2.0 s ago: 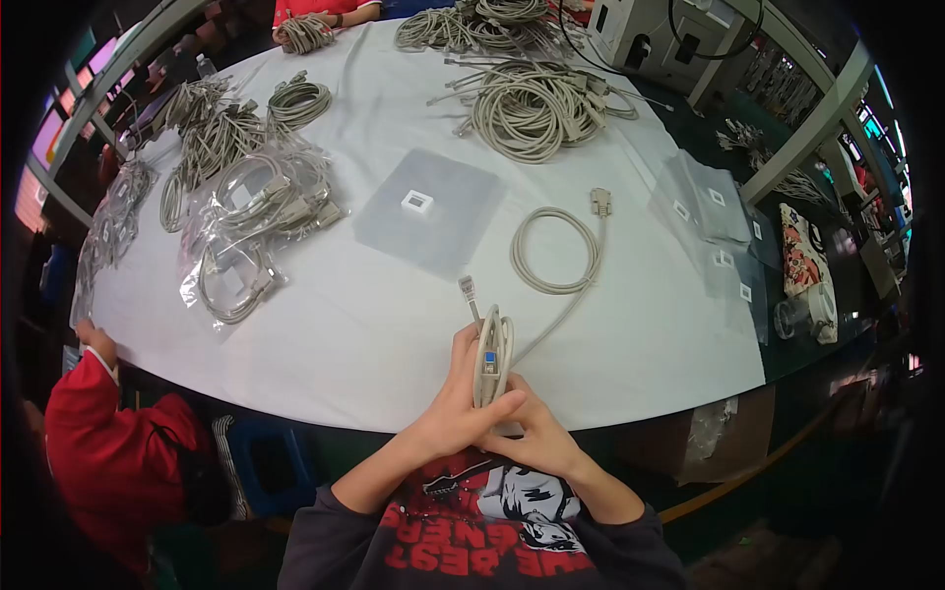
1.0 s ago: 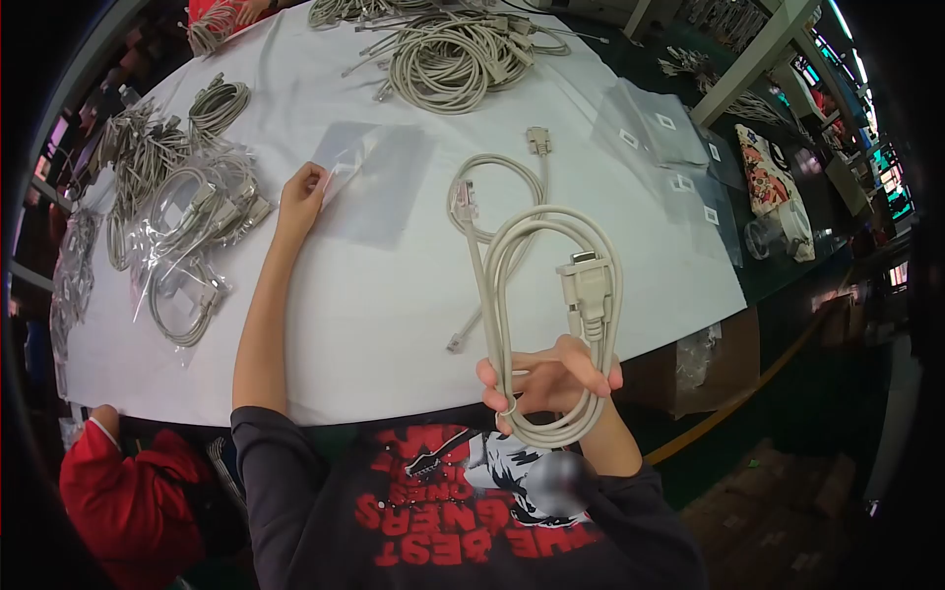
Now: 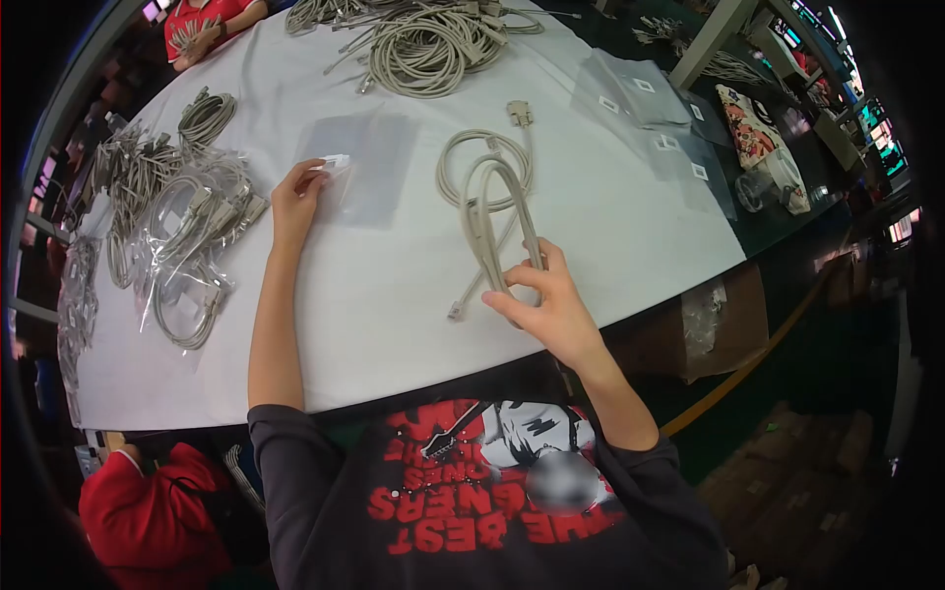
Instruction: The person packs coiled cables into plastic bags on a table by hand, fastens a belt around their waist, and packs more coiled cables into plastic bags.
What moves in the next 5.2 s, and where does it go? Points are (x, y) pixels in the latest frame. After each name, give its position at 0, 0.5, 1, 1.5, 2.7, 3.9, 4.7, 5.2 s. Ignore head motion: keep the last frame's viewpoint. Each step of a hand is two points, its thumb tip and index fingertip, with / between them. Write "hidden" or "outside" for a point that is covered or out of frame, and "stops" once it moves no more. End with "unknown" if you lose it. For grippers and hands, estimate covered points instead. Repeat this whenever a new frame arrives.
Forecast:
coiled beige cable: (502, 236) (498, 277) (428, 298) (401, 251) (335, 268) (370, 268) (353, 272) (352, 258)
clear plastic bag with label: (337, 177) (361, 217) (339, 215) (325, 211) (318, 274) (366, 269) (352, 272) (352, 258)
left hand: (322, 175)/(323, 166) (362, 233)/(369, 223) (362, 251)/(371, 214) (349, 266)/(359, 202) (385, 340)/(407, 267) (319, 251)/(322, 249) (356, 259)/(348, 254) (341, 236)/(343, 235)
right hand: (494, 295)/(493, 300) (518, 338)/(525, 320) (482, 350)/(483, 330) (442, 306)/(447, 286) (411, 330)/(401, 294) (462, 225)/(461, 217) (383, 257)/(377, 242) (389, 231)/(377, 216)

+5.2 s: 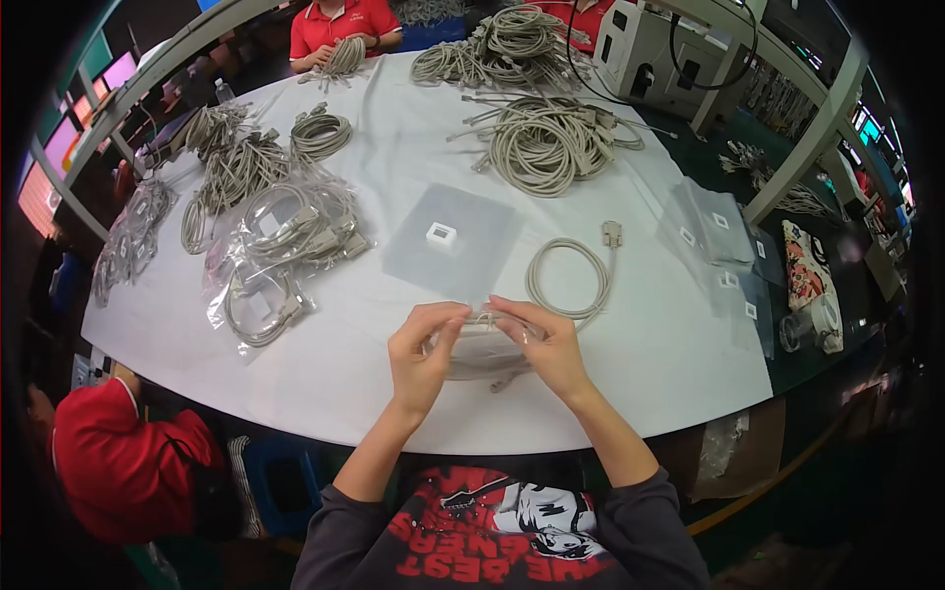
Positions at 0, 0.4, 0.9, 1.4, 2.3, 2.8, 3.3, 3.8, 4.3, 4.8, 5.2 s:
coiled beige cable: (478, 348) (459, 347) (448, 357) (282, 204) (280, 218) stops
clear plastic bag with label: (478, 348) (459, 348) (447, 357) (273, 212) (277, 221) stops
coiled beige cable: (570, 279) (570, 279) (570, 279) (570, 279) (549, 299) (459, 298) (522, 425) (532, 357) (526, 362) (507, 361) (503, 367)
left hand: (458, 318)/(458, 316) (418, 325)/(419, 320) (441, 348)/(437, 347) (218, 225)/(226, 230) (534, 424)/(537, 411) (460, 298)/(487, 268) (480, 316)/(509, 357) (458, 296)/(487, 314) (478, 319)/(513, 333) (471, 322)/(489, 343) (490, 319)/(506, 352)
right hand: (497, 324)/(491, 309) (489, 306)/(476, 306) (467, 350)/(463, 340) (558, 281)/(550, 272) (588, 294)/(576, 285) (525, 419)/(543, 374) (618, 358)/(558, 361) (600, 346)/(573, 348) (584, 334)/(563, 340) (552, 339)/(542, 359) (518, 350)/(519, 378)

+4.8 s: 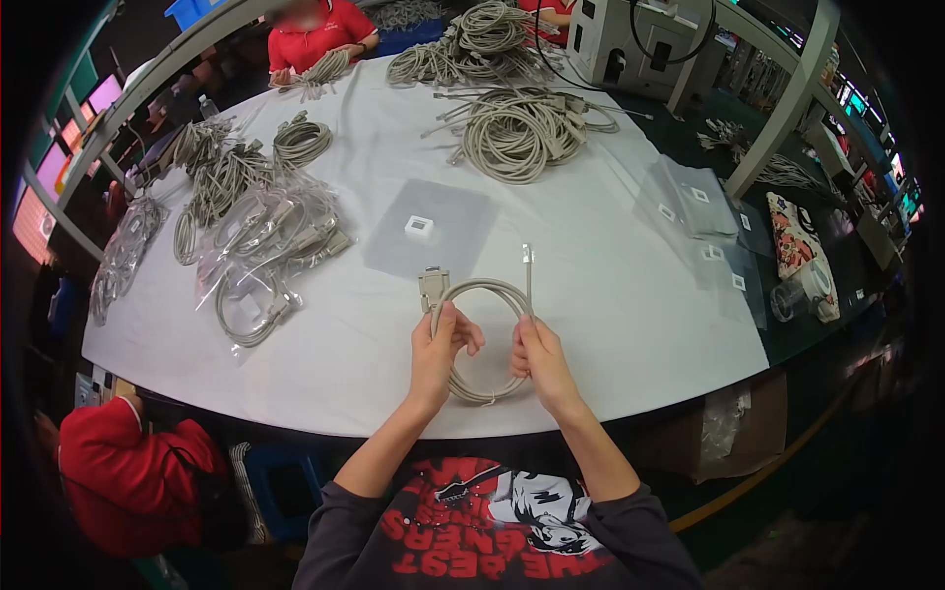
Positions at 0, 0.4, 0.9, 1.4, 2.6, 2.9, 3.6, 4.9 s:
coiled beige cable: (483, 339) (478, 344) (462, 332) (460, 347) (588, 349) (556, 316) (529, 369) (454, 317)
clear plastic bag with label: (430, 233) (430, 233) (430, 233) (430, 233) (431, 236) (419, 231) (453, 279) (429, 307)
left hand: (443, 301)/(463, 322) (460, 297)/(479, 329) (453, 311)/(471, 301) (457, 329)/(467, 311) (409, 239)/(404, 236) (392, 231)/(394, 224) (426, 303)/(440, 299) (449, 369)/(472, 309)
right hand: (527, 316)/(518, 336) (492, 327)/(495, 355) (461, 389)/(469, 372) (462, 411)/(468, 393) (638, 350)/(628, 382) (569, 302)/(554, 320) (536, 422)/(544, 408) (477, 366)/(479, 350)

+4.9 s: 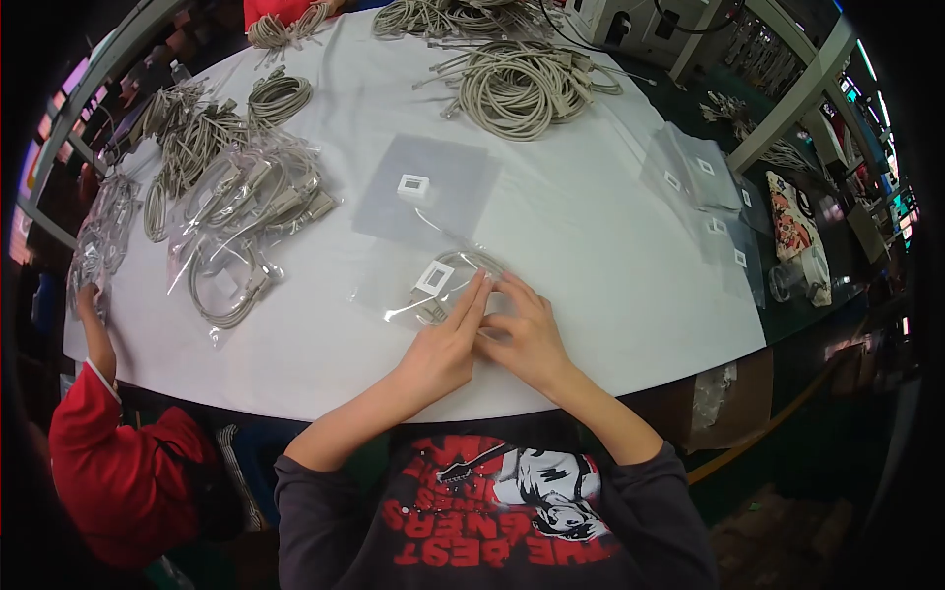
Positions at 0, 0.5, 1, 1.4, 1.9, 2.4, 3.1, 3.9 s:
coiled beige cable: (459, 288) (454, 310) (495, 286) (496, 277) (500, 274) (506, 284) (504, 282) (496, 283)
clear plastic bag with label: (431, 277) (439, 309) (503, 291) (502, 284) (504, 276) (510, 286) (507, 288) (497, 281)
left hand: (453, 346)/(480, 280) (428, 375)/(476, 305) (439, 289)/(434, 287) (483, 256)/(476, 240) (491, 260)/(493, 256) (459, 248)/(465, 250) (482, 264)/(484, 263) (440, 240)/(445, 233)
right hand: (484, 342)/(485, 324) (503, 332)/(513, 292) (571, 259)/(572, 262) (527, 233)/(519, 237) (510, 258)/(516, 256) (557, 233)/(544, 248) (524, 267)/(520, 264) (555, 234)/(540, 240)

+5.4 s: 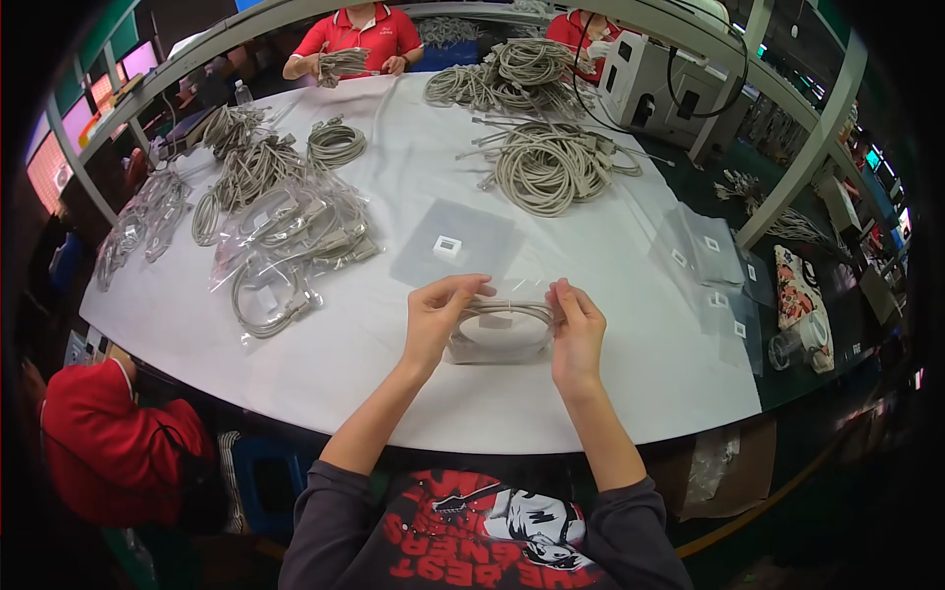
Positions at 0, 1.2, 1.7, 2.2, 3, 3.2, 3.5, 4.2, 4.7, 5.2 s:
coiled beige cable: (502, 327) (282, 247) stops
clear plastic bag with label: (502, 322) (277, 250) stops
coiled beige cable: hidden hidden (534, 173) (605, 184) (534, 271) (517, 314) (516, 339) (505, 346) (491, 367) (479, 357)
left hand: (479, 283)/(488, 288) (300, 236)/(275, 219) (377, 261)/(371, 237) (390, 272)/(391, 256) (540, 358)/(539, 333) (454, 336)/(469, 312) (439, 333)/(476, 316) (444, 321)/(483, 324) (491, 338)/(503, 336) (490, 342)/(498, 343)
right hand: (565, 282)/(552, 288) (537, 216)/(539, 215) (542, 155)/(544, 146) (622, 149)/(629, 141) (582, 275)/(574, 300) (564, 325)/(552, 345) (568, 346)/(554, 353) (557, 353)/(542, 354) (508, 373)/(508, 404) (472, 422)/(485, 392)

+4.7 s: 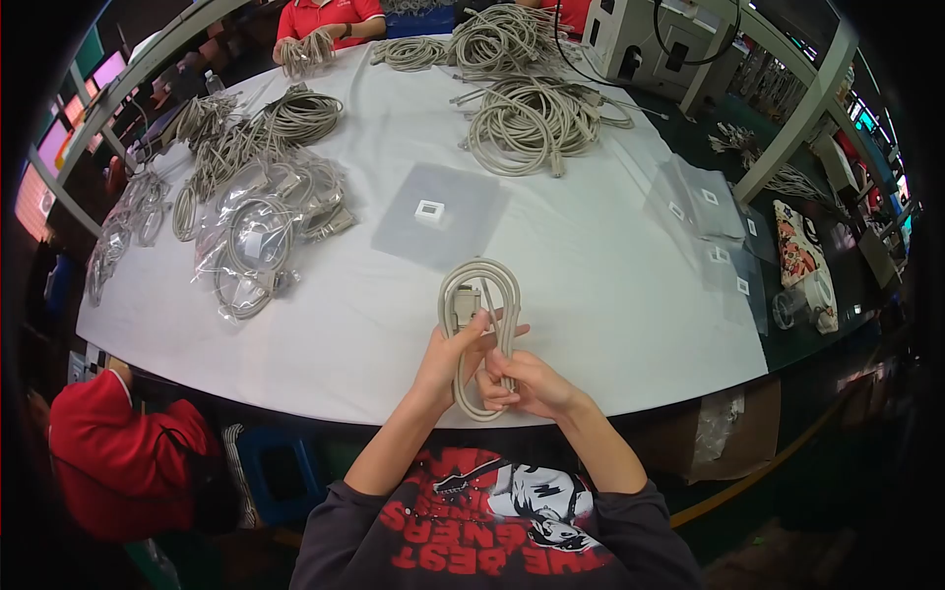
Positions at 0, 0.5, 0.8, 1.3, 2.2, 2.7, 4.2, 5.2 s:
coiled beige cable: (480, 336) (467, 327) (454, 334) (475, 344) (571, 326) (569, 275) (525, 308) (448, 310)
clear plastic bag with label: (440, 220) (440, 220) (440, 220) (440, 220) (444, 219) (440, 222) (465, 243) (436, 311)
left hand: (478, 305)/(491, 302) (476, 310)/(485, 311) (426, 312)/(455, 286) (487, 332)/(481, 304) (434, 217)/(426, 217) (422, 211)/(430, 205) (461, 314)/(489, 260) (466, 381)/(505, 319)
right hand: (499, 343)/(502, 376) (464, 397)/(476, 363) (463, 410)/(470, 387) (474, 404)/(475, 384) (622, 335)/(610, 358) (553, 278)/(543, 290) (520, 362)/(528, 351) (490, 365)/(496, 329)

